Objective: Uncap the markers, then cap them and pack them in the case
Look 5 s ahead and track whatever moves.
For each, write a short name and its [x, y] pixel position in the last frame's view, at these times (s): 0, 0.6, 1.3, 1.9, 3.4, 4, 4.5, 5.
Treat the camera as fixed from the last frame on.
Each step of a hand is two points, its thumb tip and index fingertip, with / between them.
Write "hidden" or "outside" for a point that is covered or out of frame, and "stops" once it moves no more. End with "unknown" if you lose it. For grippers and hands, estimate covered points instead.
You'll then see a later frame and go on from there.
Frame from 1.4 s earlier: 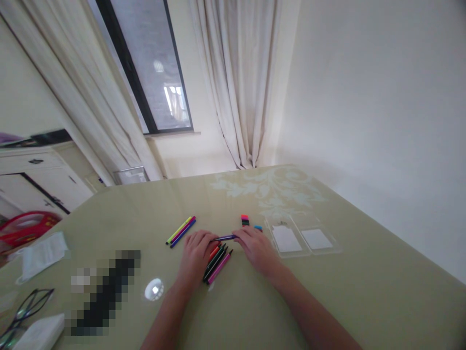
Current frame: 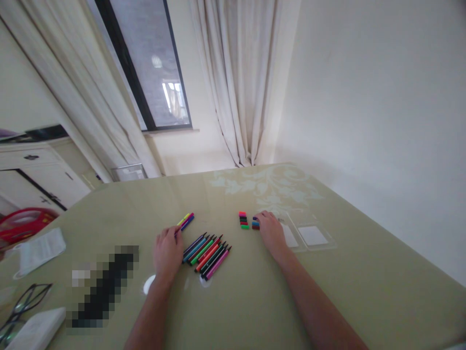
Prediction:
magenta marker: [186, 222] [186, 222] [186, 222] [186, 222] [215, 232] [191, 236] [183, 243] [183, 243]
dark blue marker: [187, 224] [187, 228] [221, 236] [186, 230] hidden [192, 242] stops
dark blue marker cap: [191, 219] [194, 220] [229, 235] [251, 216] [255, 216] stops
magenta marker cap: [191, 215] [191, 215] [191, 215] [191, 215] [233, 230] [236, 228] [255, 217] [256, 230]
left hand: [180, 230]/[182, 228] [178, 233]/[177, 234] [220, 240]/[218, 238] [196, 231]/[189, 230] [209, 233]/[212, 232] [210, 235]/[198, 239] [189, 230]/[189, 235] [175, 234]/[174, 234]
right hand: [260, 221]/[254, 220] [252, 224]/[246, 220] [231, 237]/[226, 232] [253, 217]/[246, 213] [234, 233]/[229, 226] [237, 228]/[233, 227] [257, 215]/[252, 217] [259, 229]/[256, 233]

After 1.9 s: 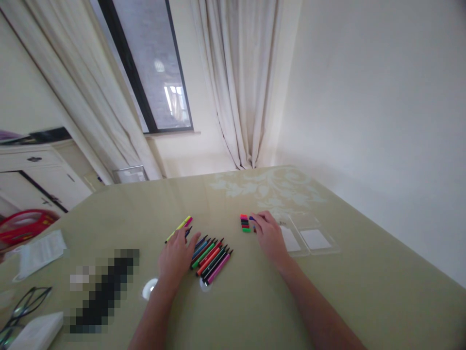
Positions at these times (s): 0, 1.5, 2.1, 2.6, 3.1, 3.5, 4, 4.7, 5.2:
yellow marker: [179, 227] [179, 227] [179, 227] [179, 227] [176, 228] [179, 231] [219, 236] [211, 249] [198, 246]
magenta marker: [186, 227] [217, 236] [193, 240] [184, 248] stops
dark blue marker: [187, 233] hidden [194, 245] stops
magenta marker cap: [190, 220] [234, 233] [237, 231] [256, 220] [258, 234] [258, 229] [257, 230] [257, 230] hidden
yellow marker cap: [188, 219] [188, 219] [188, 219] [188, 219] [186, 220] [186, 222] [230, 236] [229, 242] [258, 231]
left hand: [197, 233]/[190, 232] [210, 236]/[213, 235] [211, 238]/[199, 242] [190, 233]/[189, 238] [175, 236]/[174, 236] [174, 236]/[175, 235] [211, 238]/[214, 238] [221, 246]/[211, 249] [191, 234]/[190, 235]
right hand: [254, 220]/[247, 216] [235, 236]/[230, 229] [239, 231]/[234, 229] [258, 218]/[253, 220] [261, 232]/[258, 236] [259, 226]/[257, 230] [235, 236]/[232, 234] [233, 240]/[231, 241] [259, 232]/[255, 231]

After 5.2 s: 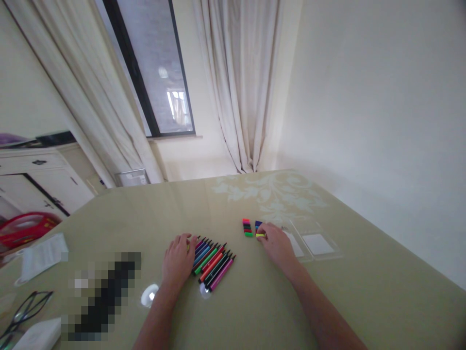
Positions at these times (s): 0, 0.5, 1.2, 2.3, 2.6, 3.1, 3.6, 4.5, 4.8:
yellow marker: [202, 251] [189, 248] [189, 248] [189, 248] [189, 248] [189, 248] [189, 248] [185, 243] [181, 242]
pink marker: [222, 273] [229, 264] hidden [222, 274] [222, 274] [222, 275] [228, 266] [221, 253] [215, 252]
left hand: [193, 238]/[192, 239] [235, 257]/[214, 237] [228, 252]/[220, 252] [221, 248]/[219, 253] [220, 254]/[221, 246] [225, 259]/[224, 241] [233, 259]/[211, 238] [223, 250]/[199, 233] [217, 250]/[194, 232]

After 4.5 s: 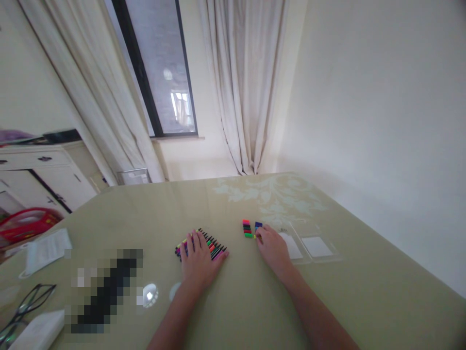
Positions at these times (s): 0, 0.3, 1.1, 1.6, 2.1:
yellow marker: [186, 242] [181, 240] [190, 235] stops
pink marker: [221, 253] [215, 251] [213, 262] [212, 270] [212, 270]
left hand: [222, 251]/[198, 233] [216, 250]/[194, 231] [219, 253]/[205, 234] [189, 235]/[190, 234] [185, 237]/[185, 238]

